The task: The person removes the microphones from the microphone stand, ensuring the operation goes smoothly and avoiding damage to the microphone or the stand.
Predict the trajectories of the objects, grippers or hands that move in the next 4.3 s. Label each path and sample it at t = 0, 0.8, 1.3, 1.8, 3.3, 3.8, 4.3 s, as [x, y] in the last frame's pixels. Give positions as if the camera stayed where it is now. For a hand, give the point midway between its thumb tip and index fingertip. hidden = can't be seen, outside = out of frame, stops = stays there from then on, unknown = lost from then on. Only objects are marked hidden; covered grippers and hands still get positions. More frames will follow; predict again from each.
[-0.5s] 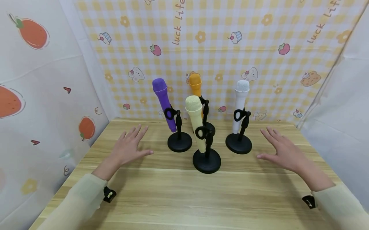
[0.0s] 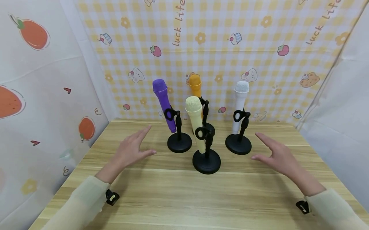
left hand: [151, 139] [164, 138] [171, 134] [177, 129] [192, 119] stops
right hand: [253, 146] [236, 145] [225, 143] [217, 139] [207, 137] stops

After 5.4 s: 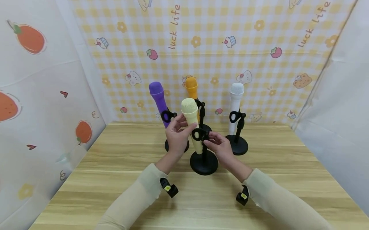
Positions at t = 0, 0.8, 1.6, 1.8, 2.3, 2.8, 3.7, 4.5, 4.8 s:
cream toy microphone: [193, 125] [192, 124] [190, 124] [190, 124] [189, 124] [188, 125] [180, 127] [175, 136] [173, 139]
left hand: [189, 118] [187, 118] [185, 118] [185, 118] [184, 118] [182, 119] [174, 119] [169, 122] [167, 124]

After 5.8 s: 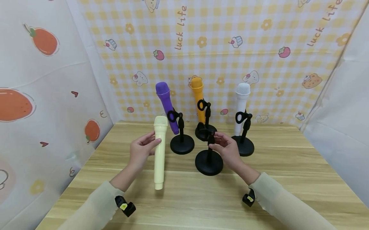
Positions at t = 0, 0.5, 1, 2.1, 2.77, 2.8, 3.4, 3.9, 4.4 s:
cream toy microphone: [160, 152] [147, 156] [136, 162] [110, 177] [103, 182] [103, 182] [100, 184] stops
black microphone stand: [210, 152] [210, 152] [204, 153] [175, 151] [159, 146] [158, 146] [151, 143] [144, 141] [142, 139]
left hand: [155, 135] [143, 139] [133, 145] [111, 159] [105, 164] [105, 165] [102, 166] [103, 167] [104, 169]
right hand: [210, 140] [209, 140] [204, 140] [171, 135] [153, 131] [153, 130] [144, 129] [136, 127] [133, 125]

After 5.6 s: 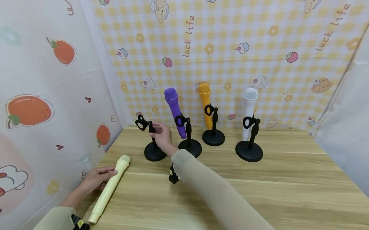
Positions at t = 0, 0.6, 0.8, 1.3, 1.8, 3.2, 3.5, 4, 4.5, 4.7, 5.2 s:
left hand: [113, 171] [113, 171] [113, 171] [112, 171] [112, 170] [109, 161] [117, 157] [131, 150] [146, 144] [149, 141] [158, 131]
right hand: [147, 129] [146, 129] [147, 129] [147, 129] [148, 130] [156, 141] [160, 142] [167, 143] [175, 141] [179, 139] [188, 134]

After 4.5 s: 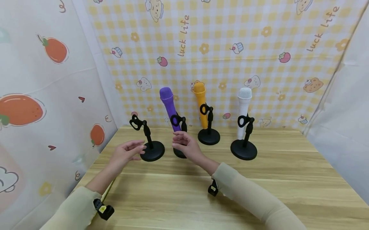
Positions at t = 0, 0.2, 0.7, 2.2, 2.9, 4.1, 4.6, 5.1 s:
black microphone stand: [184, 134] [184, 134] [184, 134] [184, 134] [185, 137] [185, 137] [187, 138] [191, 139]
left hand: [141, 144] [145, 140] [153, 131] [163, 106] [166, 104] [168, 105] [170, 105] [173, 105]
right hand: [171, 140] [175, 138] [184, 133] [184, 124] [181, 124] [181, 125] [183, 125] [187, 127]

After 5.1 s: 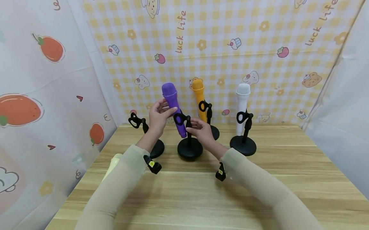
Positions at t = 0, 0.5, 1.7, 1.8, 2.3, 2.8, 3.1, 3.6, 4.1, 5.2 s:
purple toy microphone: [175, 110] [180, 113] [191, 124] [191, 125] [192, 127] stops
black microphone stand: [189, 137] [194, 141] [204, 154] [204, 155] [204, 158] stops
left hand: [171, 103] [176, 106] [187, 118] [188, 118] [189, 120] stops
right hand: [185, 124] [191, 129] [202, 142] [202, 143] [203, 146] stops

